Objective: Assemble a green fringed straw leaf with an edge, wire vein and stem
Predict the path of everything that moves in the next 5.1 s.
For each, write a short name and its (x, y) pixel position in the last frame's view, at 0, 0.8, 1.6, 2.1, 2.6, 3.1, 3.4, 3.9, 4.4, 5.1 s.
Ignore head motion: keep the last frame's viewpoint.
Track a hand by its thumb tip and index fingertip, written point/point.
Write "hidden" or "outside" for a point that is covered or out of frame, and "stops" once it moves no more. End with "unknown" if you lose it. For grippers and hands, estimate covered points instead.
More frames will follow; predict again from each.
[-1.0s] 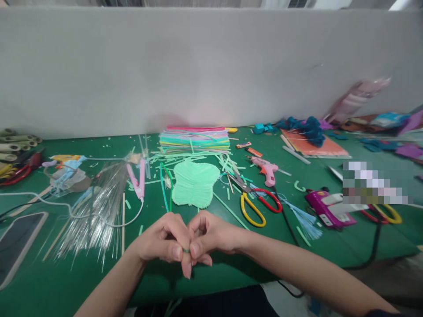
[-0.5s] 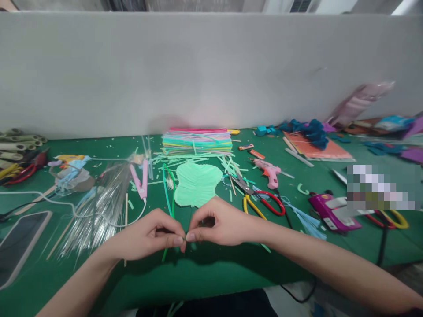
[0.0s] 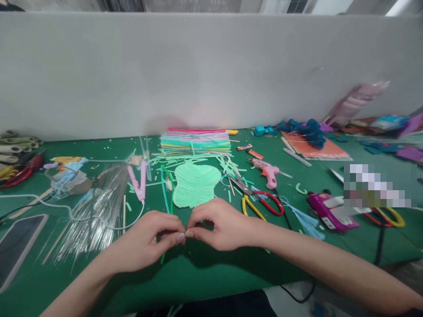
light green fringed leaf: (196, 183) (196, 183) (196, 183) (196, 183) (196, 183) (200, 183) (185, 173) (183, 157) (185, 147) (186, 151)
dark green stem wire: hidden hidden hidden hidden (201, 239) (200, 236) (199, 233) (202, 214) (199, 215) (196, 216)
left hand: (186, 235)/(179, 248) (178, 201)/(178, 209) (182, 201)/(184, 207) (178, 239)/(181, 252) (178, 212)/(177, 216) (194, 220)/(193, 217) (197, 213)/(194, 207) (197, 195)/(194, 188) stops
right hand: (189, 233)/(189, 236) (183, 200)/(187, 204) (196, 203)/(184, 196) (213, 215)/(208, 221) (201, 209)/(205, 212) (199, 209)/(199, 211) (199, 206)/(197, 210) (194, 188)/(194, 191) (194, 188)/(194, 192) (194, 192)/(194, 188)

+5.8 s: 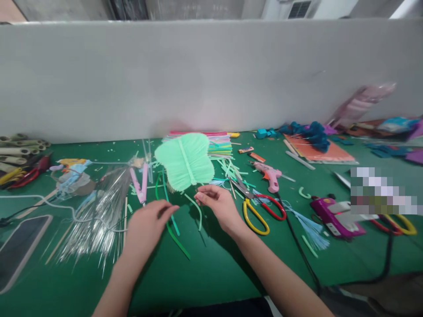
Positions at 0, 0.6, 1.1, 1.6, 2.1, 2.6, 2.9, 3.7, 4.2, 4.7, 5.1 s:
light green fringed leaf: (185, 161) (193, 183) (193, 183) (193, 183) (193, 183) (187, 174) (179, 160) (186, 158) (173, 138) (173, 142) (178, 142)
dark green stem wire: (200, 220) (207, 223) (206, 222) (205, 222) (220, 236) (212, 227) (200, 214) (199, 222) hidden hidden hidden
left hand: (175, 208)/(174, 210) (122, 203)/(123, 201) (100, 215)/(102, 217) (153, 213)/(158, 212) (189, 195)/(178, 183) (187, 184)/(179, 179) (187, 187)/(185, 177) (197, 194)/(200, 193) (200, 200)/(194, 195) (198, 202)/(192, 195) (197, 200)/(190, 193)
right hand: (196, 193)/(198, 190) (208, 209)/(208, 207) (164, 211)/(161, 209) (147, 205)/(145, 213) (209, 217)/(213, 220) (201, 210)/(203, 212) (192, 206)/(192, 207) (195, 207)/(192, 209) (199, 205)/(193, 201) (197, 206)/(191, 205) (196, 204)/(191, 205)

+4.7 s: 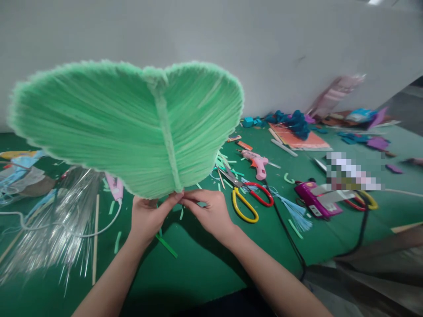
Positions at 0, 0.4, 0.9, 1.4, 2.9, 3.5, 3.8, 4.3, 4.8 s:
light green fringed leaf: (149, 125) (155, 125) (132, 128) (152, 139) (152, 144) (148, 145) (147, 146) (154, 144) (151, 141)
dark green stem wire: hidden hidden (158, 205) hidden (128, 214) (171, 200) stops
left hand: (181, 195)/(175, 187) (180, 192)/(173, 185) (162, 179)/(159, 175) (164, 178)/(166, 179) (161, 177)/(167, 175) (167, 178)/(167, 176) (168, 178)/(168, 176) stops
right hand: (181, 200)/(174, 199) (179, 198)/(173, 199) (199, 195)/(199, 186) (43, 249)/(45, 255) (136, 222)/(137, 228) (181, 214)/(183, 219) (181, 212)/(186, 216) (181, 211)/(186, 216) (176, 207)/(175, 210)

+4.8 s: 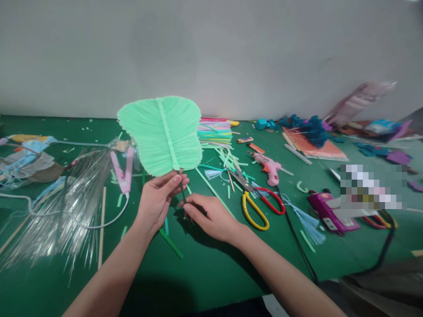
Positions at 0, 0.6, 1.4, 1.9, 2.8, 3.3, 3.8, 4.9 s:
light green fringed leaf: (165, 135) (167, 136) (154, 140) (158, 140) (164, 150) (178, 157) (211, 196) (203, 195)
dark green stem wire: (184, 198) (189, 197) (189, 203) (191, 203) (203, 217) (246, 215) (333, 124) (245, 143)
left hand: (183, 176)/(180, 172) (180, 175)/(183, 175) (177, 170)/(170, 160) (179, 171)/(176, 169) (171, 175)/(173, 185) (187, 178)/(202, 175) (205, 170)/(202, 168) (201, 181)/(197, 181)
right hand: (186, 207)/(184, 210) (187, 200)/(178, 199) (185, 204)/(179, 203) (187, 204)/(180, 202) (197, 202)/(183, 206) (240, 205)/(222, 216) (318, 124)/(290, 125) (240, 148)/(227, 156)

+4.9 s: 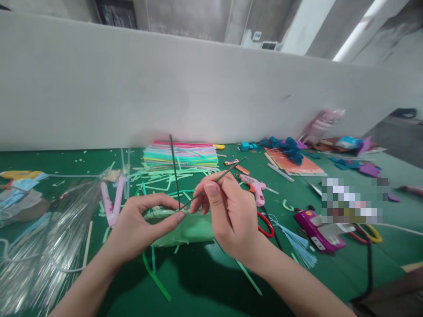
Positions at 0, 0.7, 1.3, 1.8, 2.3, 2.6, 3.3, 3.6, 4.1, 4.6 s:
light green fringed leaf: (185, 227) (184, 228) (180, 226) (181, 227) (185, 228) (182, 228) (180, 237) (180, 237) (179, 234) (175, 235)
dark green stem wire: (211, 182) (218, 189) (209, 198) (210, 192) (177, 165) (178, 169) (172, 169) stops
left hand: (183, 213)/(180, 213) (183, 212)/(179, 211) (181, 208)/(177, 206) (181, 209)/(178, 207) (182, 208)/(182, 205) (173, 191)/(174, 186) (176, 166)/(175, 168) (174, 160)/(174, 162) (176, 161)/(177, 165) (173, 162)/(175, 166)
right hand: (208, 187)/(198, 194) (209, 194)/(199, 199) (206, 201)/(195, 204) (204, 196)/(196, 201) (180, 195)/(174, 197) (176, 198)/(173, 199) (171, 202)/(172, 208) (173, 204)/(173, 205) (183, 205)/(178, 209) (181, 205)/(181, 210)

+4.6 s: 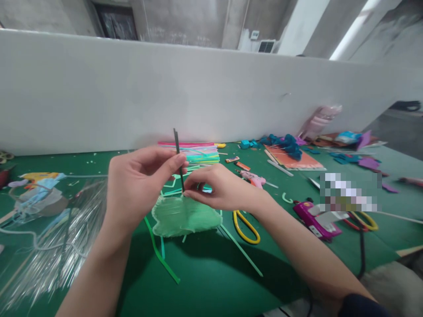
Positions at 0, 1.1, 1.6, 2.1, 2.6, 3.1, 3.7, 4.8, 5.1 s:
light green fringed leaf: (186, 216) (186, 215) (185, 216) (188, 214) (187, 211) (185, 210) (180, 207) (191, 203) (190, 204)
dark green stem wire: (180, 162) (178, 163) (179, 163) (177, 162) (177, 161) (177, 160) (168, 146) stops
pink hot glue gun: (254, 180) (254, 180) (254, 180) (254, 180) (255, 180) (254, 161) (229, 171) stops
left hand: (183, 155)/(185, 159) (184, 168)/(185, 170) (185, 170)/(185, 172) (184, 167)/(182, 170) (183, 167)/(182, 170) (184, 165)/(182, 166) (177, 149)/(175, 147) (186, 147)/(171, 145) (185, 147)/(171, 146)
right hand: (189, 194)/(189, 198) (187, 190)/(186, 195) (184, 193)/(184, 197) (259, 179)/(272, 191) (257, 190)/(261, 196) (263, 175)/(261, 173) (230, 186)/(234, 181) (229, 187)/(227, 188) (228, 187)/(227, 188)

